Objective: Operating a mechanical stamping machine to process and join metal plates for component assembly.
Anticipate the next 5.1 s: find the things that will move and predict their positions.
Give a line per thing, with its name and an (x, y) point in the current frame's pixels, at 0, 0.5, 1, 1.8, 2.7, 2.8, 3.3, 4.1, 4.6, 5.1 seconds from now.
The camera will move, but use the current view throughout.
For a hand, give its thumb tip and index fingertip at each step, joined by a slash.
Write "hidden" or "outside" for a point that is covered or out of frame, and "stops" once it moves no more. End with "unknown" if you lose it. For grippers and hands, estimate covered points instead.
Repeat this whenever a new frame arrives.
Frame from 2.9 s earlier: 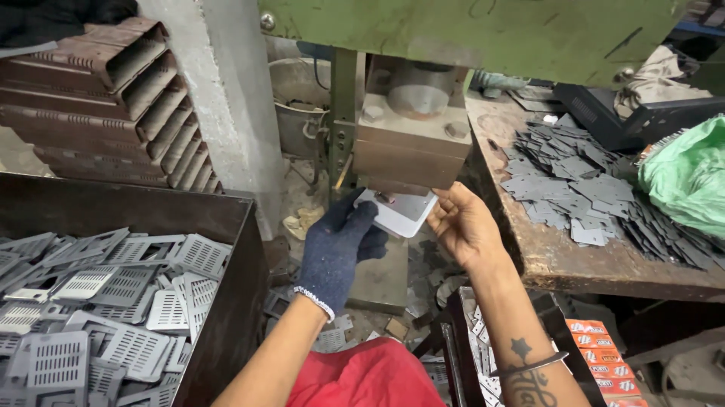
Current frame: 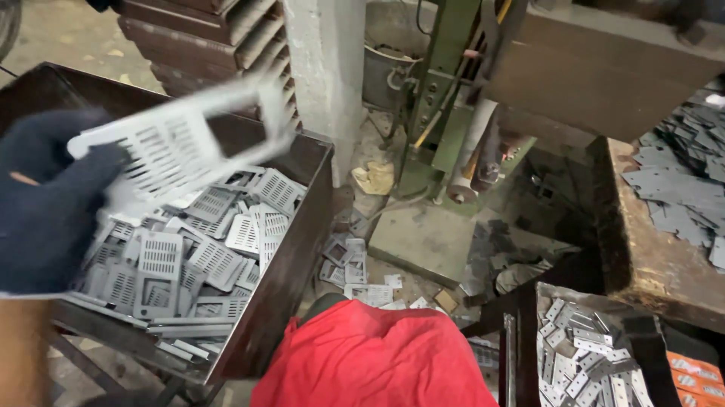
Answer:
grey slotted metal panel: (183, 145) (431, 303) (495, 346) (581, 389) outside (600, 405) (658, 382) (655, 388) (645, 393) (648, 386)
small steel hinge: hidden hidden (529, 338) (640, 402) outside outside outside outside outside outside
left hand: (138, 177)/(135, 151) (392, 326)/(404, 306) (450, 335)/(472, 337) (522, 363)/(543, 377) (544, 360)/(557, 368) (548, 357)/(557, 367) outside/(615, 389) (627, 399)/(628, 392) outside (628, 402)/(631, 393)

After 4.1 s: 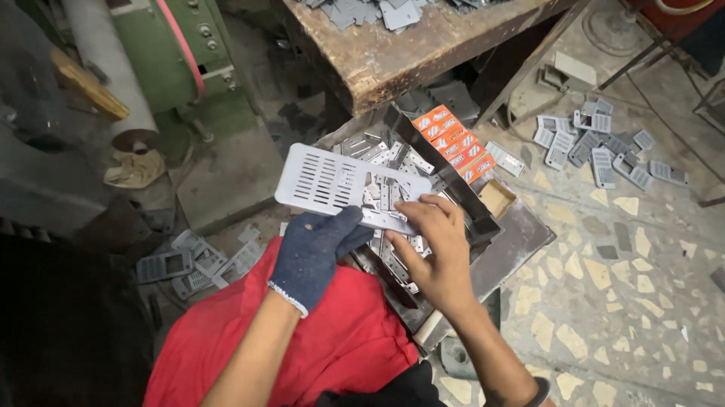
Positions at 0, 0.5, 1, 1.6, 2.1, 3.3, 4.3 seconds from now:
grey slotted metal panel: (353, 190) (359, 196) (354, 190) (346, 185) (342, 181) (147, 188) outside
small steel hinge: (385, 219) (388, 218) (380, 218) (377, 212) (375, 208) (212, 194) hidden
left hand: (348, 214)/(354, 204) (357, 225)/(363, 217) (345, 218)/(350, 205) (333, 211)/(338, 197) (327, 208)/(335, 191) (146, 207)/(160, 195) outside/(28, 155)
right hand: (391, 234)/(411, 199) (407, 219)/(426, 194) (416, 229)/(404, 214) (416, 234)/(411, 228) (417, 234)/(410, 225) (280, 189)/(267, 187) (121, 88)/(125, 93)

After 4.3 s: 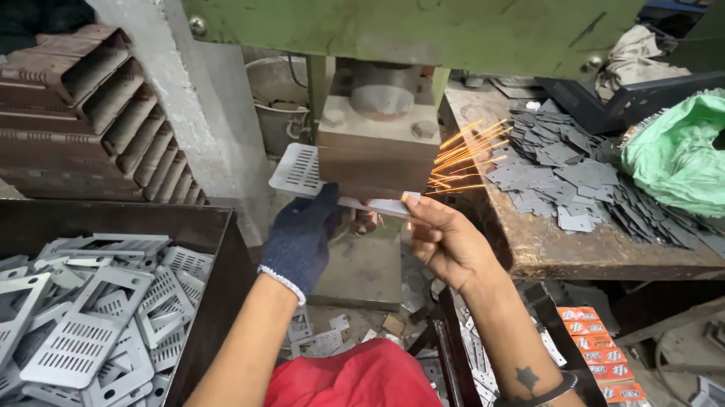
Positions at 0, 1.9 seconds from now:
left hand: (325, 193)/(329, 208) (297, 177)/(303, 175)
right hand: (416, 202)/(413, 204) (437, 236)/(436, 244)

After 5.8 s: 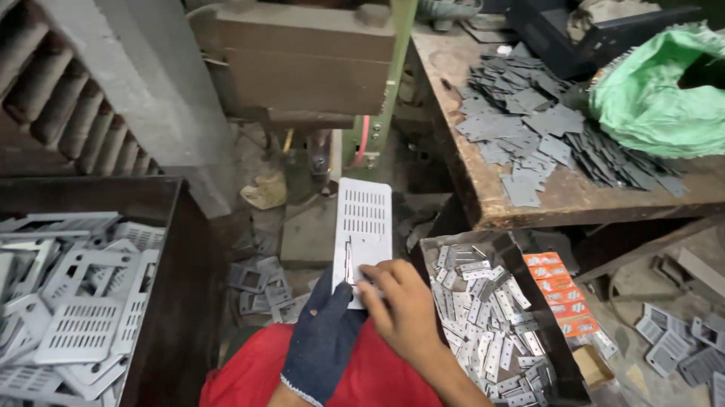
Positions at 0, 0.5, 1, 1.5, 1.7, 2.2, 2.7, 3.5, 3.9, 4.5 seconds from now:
grey slotted metal panel: (364, 241) (365, 282) (352, 285) (352, 285) (352, 286) (353, 286) (354, 277) (324, 176) (322, 179) (321, 173)
small steel hinge: (348, 260) (341, 289) (326, 287) (325, 288) (325, 289) (326, 288) (326, 278) (288, 166) (284, 168) (279, 168)
small grey metal plate: (367, 265) (361, 301) (344, 304) (341, 306) (341, 307) (341, 306) (343, 298) (312, 183) stops
left hand: (343, 289)/(347, 261) (329, 311)/(346, 288) (309, 309)/(323, 284) (306, 310)/(323, 290) (306, 312)/(323, 287) (307, 313)/(323, 291) (306, 303)/(324, 278) (267, 190)/(285, 178) (262, 191)/(281, 171) (267, 194)/(272, 163)
right hand: (362, 287)/(368, 272) (390, 278)/(388, 275) (373, 293)/(374, 281) (372, 299)/(371, 281) (372, 301)/(372, 282) (373, 299)/(372, 281) (376, 290)/(376, 270) (350, 170)/(345, 153) (350, 166)/(354, 156) (352, 160)/(357, 147)

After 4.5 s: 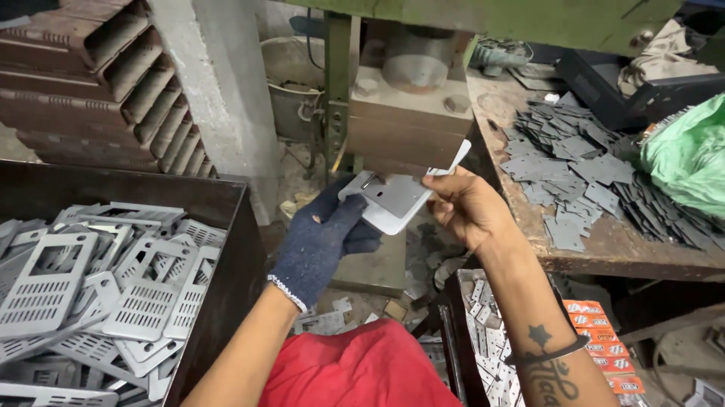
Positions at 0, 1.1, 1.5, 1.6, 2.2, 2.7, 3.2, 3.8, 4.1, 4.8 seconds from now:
grey slotted metal panel: (402, 190) (415, 186) (474, 192) (510, 234) hidden hidden hidden hidden hidden hidden
small steel hinge: (366, 182) (424, 185) (444, 186) (483, 232) hidden hidden hidden hidden hidden hidden
small grey metal plate: (394, 194) (408, 191) (460, 203) (500, 246) hidden hidden hidden hidden hidden hidden
left hand: (358, 202)/(360, 176) (372, 195)/(375, 177) (337, 254)/(350, 248) (330, 283)/(344, 278) (413, 300)/(421, 298) (556, 206)/(545, 192) (570, 146)/(544, 140) (590, 155)/(564, 144) (585, 157)/(564, 156) (573, 153)/(562, 164)
right hand: (429, 182)/(435, 171) (444, 176)/(445, 170) (529, 194)/(516, 197) (564, 234)/(554, 233) (654, 398)/(640, 393) (612, 206)/(623, 206) (649, 203)/(653, 210) (601, 178)/(628, 179) (602, 179)/(630, 183) (579, 205)/(625, 192)

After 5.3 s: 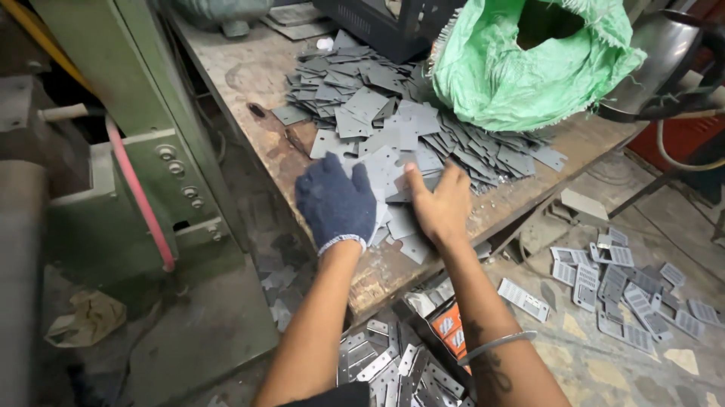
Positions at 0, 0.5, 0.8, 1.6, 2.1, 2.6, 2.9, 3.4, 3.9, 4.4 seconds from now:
bunch of grey metal plates: (391, 198) (389, 229) (376, 273) (365, 295) (359, 358) outside outside outside outside outside
left hand: (358, 167)/(335, 161) (363, 201)/(340, 200) (346, 235)/(328, 231) (337, 269)/(312, 254) (336, 317)/(312, 301) outside/(361, 403) outside outside outside outside
right hand: (402, 173)/(444, 156) (394, 230)/(417, 199) (386, 260)/(401, 230) (367, 195)/(398, 178) (358, 241)/(371, 237) (426, 384)/(430, 374) outside outside outside outside

